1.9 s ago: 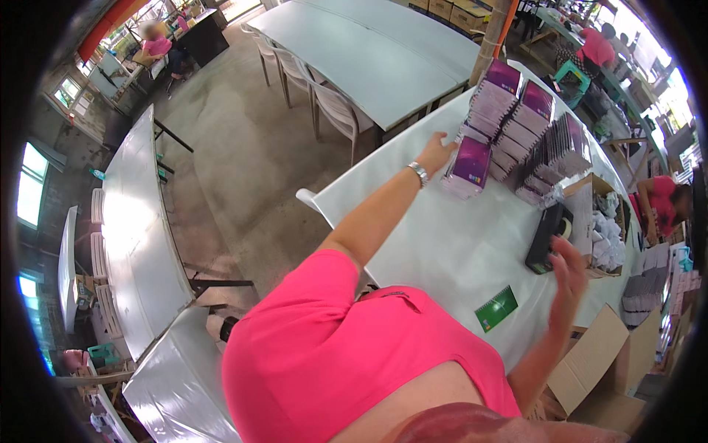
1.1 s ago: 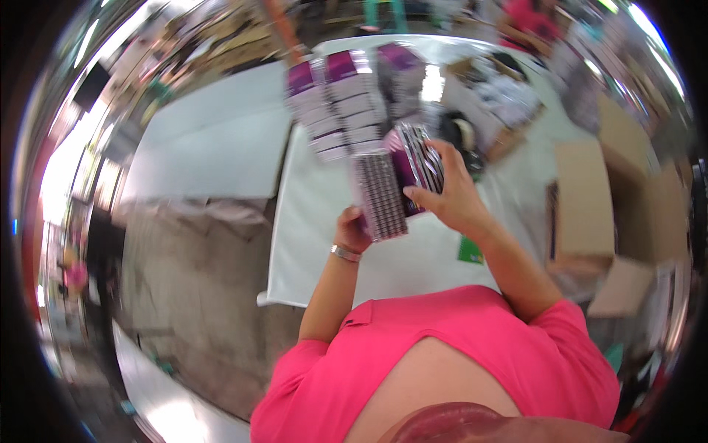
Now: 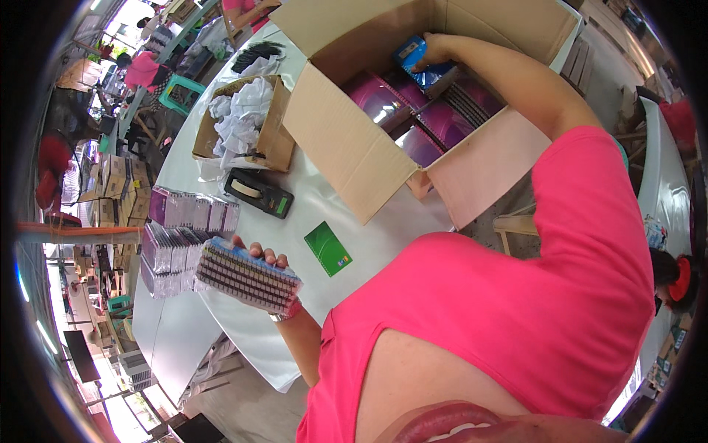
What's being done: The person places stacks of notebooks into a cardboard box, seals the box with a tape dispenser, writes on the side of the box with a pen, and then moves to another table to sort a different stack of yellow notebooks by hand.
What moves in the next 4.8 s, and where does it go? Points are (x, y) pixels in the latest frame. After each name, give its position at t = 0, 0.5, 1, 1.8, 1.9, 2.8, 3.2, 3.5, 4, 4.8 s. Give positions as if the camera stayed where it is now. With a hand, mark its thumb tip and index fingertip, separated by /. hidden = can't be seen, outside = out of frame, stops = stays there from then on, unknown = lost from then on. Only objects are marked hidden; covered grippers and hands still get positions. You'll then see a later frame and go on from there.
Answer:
wrapped pack of purple notebooks: (424, 61) (428, 78) (412, 53) (416, 83) (406, 75) (410, 72) hidden hidden hidden hidden
wrapped pack of purple notebooks: (249, 277) (248, 277) (238, 286) (251, 280) (248, 251) (431, 54) hidden hidden hidden (440, 62)
wrapped pack of purple notebooks: (163, 206) (163, 206) (163, 206) (163, 206) (163, 206) (163, 206) (163, 206) (163, 206) (158, 214) (415, 131)
wrapped pack of purple notebooks: (183, 209) (183, 209) (183, 209) (183, 209) (183, 209) (183, 209) (183, 209) (183, 209) (175, 222) (279, 74)
wrapped pack of purple notebooks: (201, 213) (201, 213) (201, 213) (201, 213) (201, 213) (201, 213) (201, 213) (201, 213) (193, 224) (215, 123)
left hand: (228, 282)/(235, 236) (230, 277)/(235, 235) (227, 289)/(227, 246) (237, 297)/(241, 246) (232, 270)/(243, 230) (224, 301)/(225, 286) (171, 277)/(175, 268) (176, 245)/(183, 242) (154, 224)/(167, 206) (186, 162)/(228, 91)
right hand: (416, 70)/(425, 46) (421, 72)/(430, 58) (389, 52)/(402, 24) (445, 112)/(440, 84) (431, 106)/(435, 82) (436, 76)/(454, 63) (161, 188)/(159, 165) (166, 181)/(186, 164) (156, 202)/(167, 212) (426, 121)/(429, 113)

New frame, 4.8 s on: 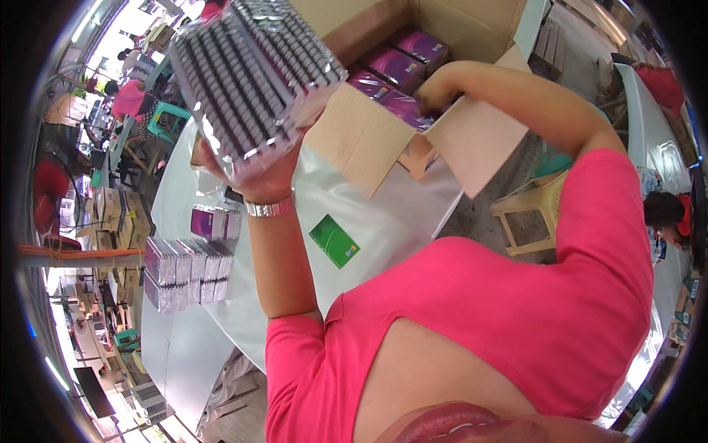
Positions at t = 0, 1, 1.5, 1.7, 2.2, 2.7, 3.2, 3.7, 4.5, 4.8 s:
wrapped pack of purple notebooks: (285, 53) (438, 79) hidden hidden hidden hidden hidden hidden hidden hidden
wrapped pack of purple notebooks: (225, 102) (413, 23) (442, 77) (452, 61) hidden hidden hidden hidden hidden hidden
wrapped pack of purple notebooks: (157, 260) (157, 260) (157, 260) (157, 260) (157, 260) (164, 257) (191, 231) (363, 29) (359, 73) (359, 73)
wrapped pack of purple notebooks: (178, 260) (178, 260) (178, 260) (178, 260) (178, 260) (187, 258) (186, 249) (239, 140) (390, 51) (390, 51)
wrapped pack of purple notebooks: (196, 260) (196, 260) (196, 260) (196, 260) (196, 260) (205, 260) (174, 279) (190, 193) (305, 19) (381, 0)
left hand: (196, 141)/(234, 76) (382, 1)/(395, 3) (435, 101)/(429, 95) (391, 43)/(378, 31) (198, 287)/(198, 281) (195, 287)/(203, 272) (185, 303)/(187, 256) (190, 222)/(219, 144) (309, 37)/(309, 15) (324, 58)/(313, 21)
right hand: (416, 100)/(418, 95) outside (469, 84)/(468, 80) (458, 72)/(463, 71) (171, 215)/(182, 198) (165, 244)/(181, 254) (200, 273)/(181, 218) (357, 14)/(366, 15) (373, 29)/(368, 22) outside

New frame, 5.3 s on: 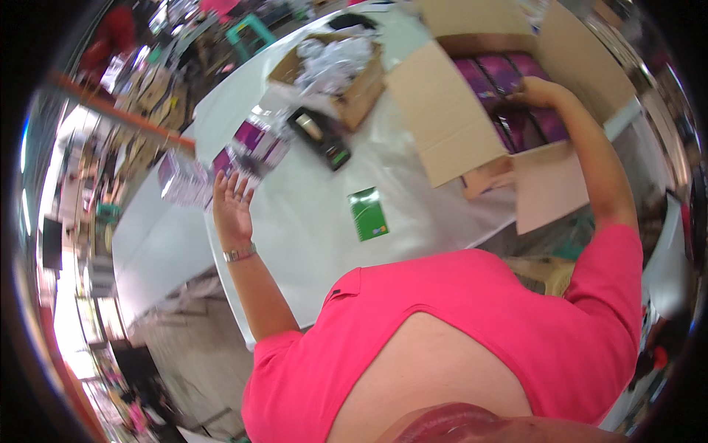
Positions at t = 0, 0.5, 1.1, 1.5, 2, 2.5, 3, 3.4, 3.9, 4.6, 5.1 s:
wrapped pack of purple notebooks: (171, 175) (171, 175) (188, 161) (406, 29) (506, 126) (506, 126) (506, 126) hidden hidden hidden hidden
wrapped pack of purple notebooks: (187, 185) (187, 185) (170, 177) (250, 128) (477, 43) (534, 118) (534, 118) hidden hidden hidden hidden
wrapped pack of purple notebooks: (201, 192) (201, 192) (159, 193) (208, 153) (424, 39) (505, 36) (556, 111) hidden hidden hidden hidden
wrapped pack of purple notebooks: (229, 164) (229, 164) (229, 164) (229, 164) (229, 164) (229, 164) (229, 164) (229, 164) (235, 169) (316, 189) (487, 32)
wrapped pack of purple notebooks: (245, 185) (245, 185) (245, 185) (245, 185) (245, 185) (245, 185) (245, 185) (245, 185) (249, 188) (334, 222) (479, 68)
wrapped pack of purple notebooks: (213, 199) (213, 199) (213, 199) (213, 199) (213, 199) (213, 199) (213, 199) (213, 199) (214, 190) (295, 227) (356, 163)
wrapped pack of purple notebooks: (228, 208) (228, 208) (228, 208) (228, 208) (228, 208) (228, 208) (228, 208) (228, 208) (232, 208) (268, 235) (305, 174)
left hand: (219, 181)/(223, 169) (144, 190)/(160, 191) (151, 208)/(162, 185) (199, 170)/(224, 134) (385, 37)/(422, 20) (500, 18)/(508, 14) (293, 43)/(279, 40) (179, 189)/(182, 197) (212, 191)/(219, 188) (250, 248)/(268, 223) (298, 180)/(334, 146)
right hand: (518, 108)/(521, 106) (216, 128)/(219, 124) (174, 183)/(186, 152) (426, 30)/outside (517, 38)/(504, 38) (532, 62)/(533, 80) (562, 115)/(567, 107) (274, 142)/(282, 138) (232, 172)/(248, 165) (338, 192)/(330, 180) (512, 32)/(497, 38)

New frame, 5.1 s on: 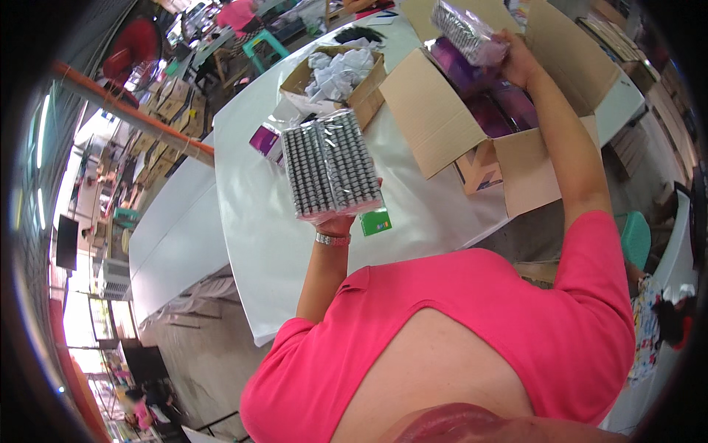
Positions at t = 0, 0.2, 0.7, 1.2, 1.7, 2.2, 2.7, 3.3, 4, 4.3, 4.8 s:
wrapped pack of purple notebooks: (467, 33) (446, 49) (488, 53) stops
wrapped pack of purple notebooks: (352, 158) (354, 165) (381, 158) (448, 108) (517, 48) (520, 53) stops
wrapped pack of purple notebooks: (309, 171) (310, 177) (334, 165) (337, 146) (361, 134) (457, 77) (480, 103) (491, 107) stops
wrapped pack of purple notebooks: (267, 142) (267, 142) (267, 142) (267, 142) (267, 142) (267, 142) (267, 142) (274, 142) (296, 163) (441, 83) (518, 97)
wrapped pack of purple notebooks: (284, 160) (284, 160) (284, 160) (284, 160) (284, 160) (284, 160) (284, 160) (289, 158) (283, 186) (308, 161) (376, 91)
left hand: (301, 175)/(333, 145) (306, 177)/(339, 148) (329, 160)/(364, 127) (326, 130)/(355, 94) (348, 132)/(387, 100) (439, 85)/(442, 64) (313, 120)/(292, 116) (258, 137)/(273, 143) (260, 198)/(284, 174) (296, 171)/(300, 140) (345, 93)/(360, 78)
right hand: (488, 30)/(476, 38) (464, 41)/(458, 48) (498, 47)/(505, 40) (462, 89)/(457, 73) (517, 41)/(521, 24) (498, 54)/(483, 30) (461, 92)/(471, 70) (294, 136)/(304, 143) (297, 189)/(308, 141) (458, 114)/(503, 61) (523, 96)/(534, 87)

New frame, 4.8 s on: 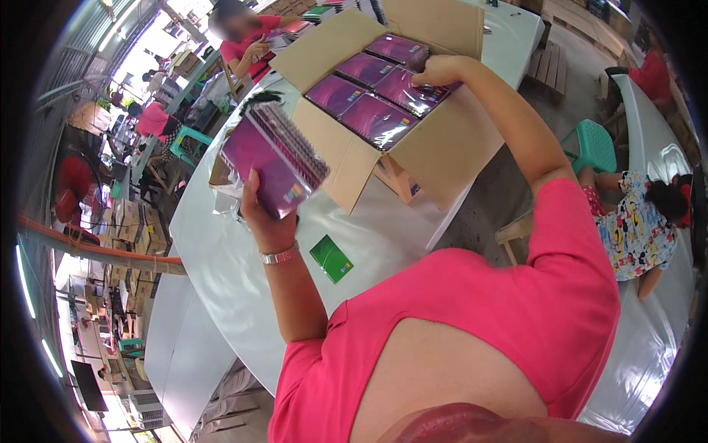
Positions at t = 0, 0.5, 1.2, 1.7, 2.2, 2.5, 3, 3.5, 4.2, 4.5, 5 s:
large cardboard box: (387, 105) (387, 105) (403, 100) (402, 94) (397, 109) (399, 104) (450, 75) (511, 43) (529, 17) (521, 4) outside
wrapped pack of purple notebooks: (274, 158) (438, 44) hidden hidden hidden hidden hidden hidden hidden hidden hidden
left hand: (249, 174)/(258, 152) (351, 168)/(366, 171) (412, 161)/(405, 127) (369, 124)/(357, 114) (401, 118)/(363, 114) (369, 125)/(341, 119) (374, 57)/(368, 55) (468, 9)/(466, 7) outside outside outside
right hand: (416, 87)/(426, 73) (433, 33)/(438, 20) (449, 48)/(444, 63) (420, 17)/(409, 27) (367, 54)/(356, 56) (406, 52)/(395, 49) (504, 49)/(500, 43) (558, 45)/(555, 41) (560, 4)/(557, 5) outside outside

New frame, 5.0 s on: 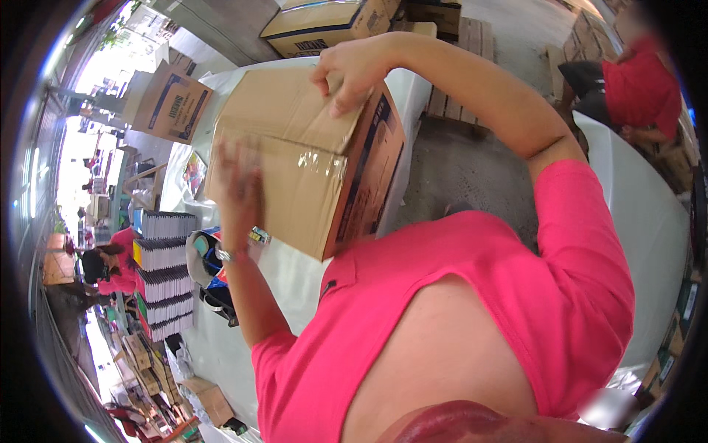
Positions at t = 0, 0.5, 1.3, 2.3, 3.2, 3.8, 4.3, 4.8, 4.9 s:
large cardboard box: (304, 155) (303, 162) (303, 151) (274, 180) (313, 155) (318, 155) (315, 140) (302, 154) (299, 154)
blue tape dispenser: hidden (300, 93) (219, 30) (233, 127) (294, 133) (397, 189) (412, 54) (381, 49) (381, 49)
red marker pen: (355, 99) (355, 99) (355, 99) (355, 99) (355, 99) (355, 99) (355, 99) (319, 80) (256, 54)
left hand: (249, 169)/(237, 141) (281, 188)/(276, 162) (266, 153)/(255, 130) (202, 111)/(215, 116) (233, 124)/(241, 130) (271, 114)/(254, 94) (362, 176)/(329, 123) (271, 192)/(242, 195) (255, 200)/(232, 204)
right hand: (341, 116)/(333, 97) (301, 80)/(299, 84) (223, 36)/outside (255, 145)/(222, 112) (270, 147)/(279, 131) (416, 205)/(395, 176) (399, 74)/(399, 69) (322, 87)/(316, 81) (268, 76)/(255, 66)

